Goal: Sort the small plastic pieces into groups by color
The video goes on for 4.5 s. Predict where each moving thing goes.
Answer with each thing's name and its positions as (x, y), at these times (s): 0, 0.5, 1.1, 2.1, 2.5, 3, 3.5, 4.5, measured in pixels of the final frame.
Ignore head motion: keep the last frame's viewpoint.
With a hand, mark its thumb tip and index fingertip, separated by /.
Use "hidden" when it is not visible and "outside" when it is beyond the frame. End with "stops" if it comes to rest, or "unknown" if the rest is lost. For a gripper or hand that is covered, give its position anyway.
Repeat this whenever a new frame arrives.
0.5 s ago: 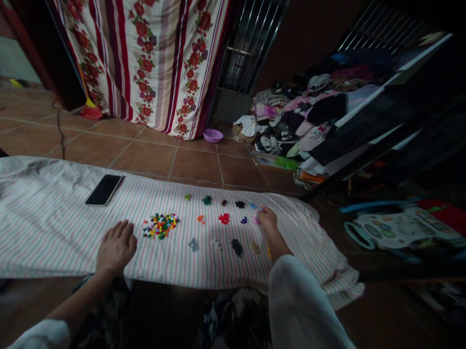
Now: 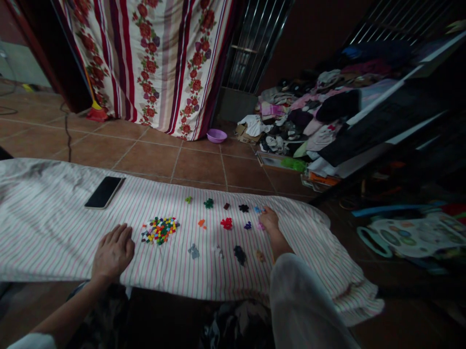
orange plastic piece: hidden hidden hidden (174, 227) (174, 227) (174, 225) (173, 225) (194, 228)

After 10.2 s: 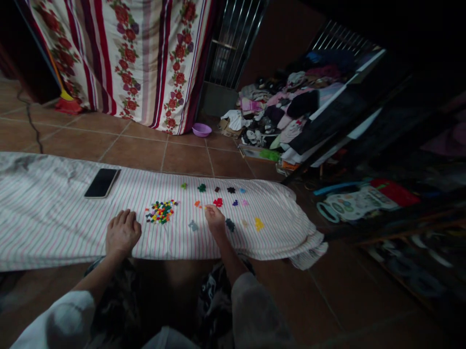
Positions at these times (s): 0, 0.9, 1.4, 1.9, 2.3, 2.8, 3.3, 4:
yellow plastic piece: (206, 207) (264, 224) (261, 221) (258, 220) hidden hidden hidden hidden
right hand: (207, 210)/(205, 208) (265, 225)/(263, 222) (262, 226)/(258, 218) unknown

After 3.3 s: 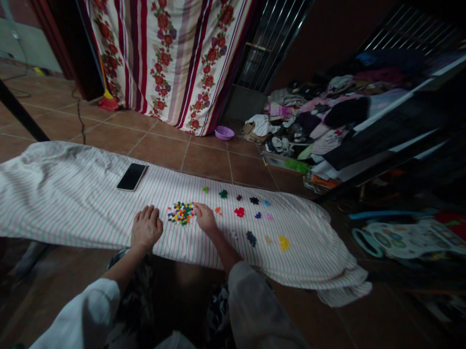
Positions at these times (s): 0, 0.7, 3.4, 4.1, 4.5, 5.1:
pink plastic piece: (194, 206) (196, 207) (271, 218) hidden hidden hidden
right hand: (198, 210)/(192, 204) (199, 211)/(194, 208) (276, 220)/(271, 219) (266, 212)/(264, 210) (223, 208)/(221, 205) (196, 212)/(189, 210)

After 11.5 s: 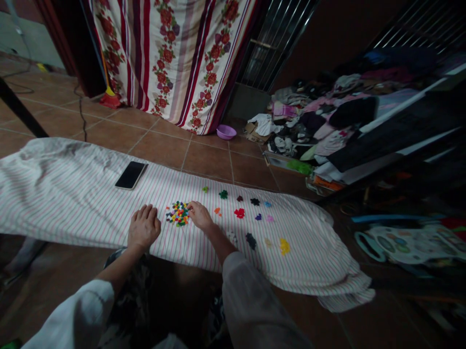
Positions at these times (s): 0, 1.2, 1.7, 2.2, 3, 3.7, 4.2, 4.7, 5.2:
dark green plastic piece: (189, 207) (223, 194) (228, 197) (228, 197) hidden hidden hidden hidden hidden
right hand: (192, 212)/(186, 210) (222, 193)/(223, 191) (230, 202)/(228, 193) (230, 202)/(228, 192) (221, 201)/(216, 195) (193, 213)/(186, 210) (192, 213)/(186, 211) (191, 214)/(186, 212) (208, 209)/(205, 209)

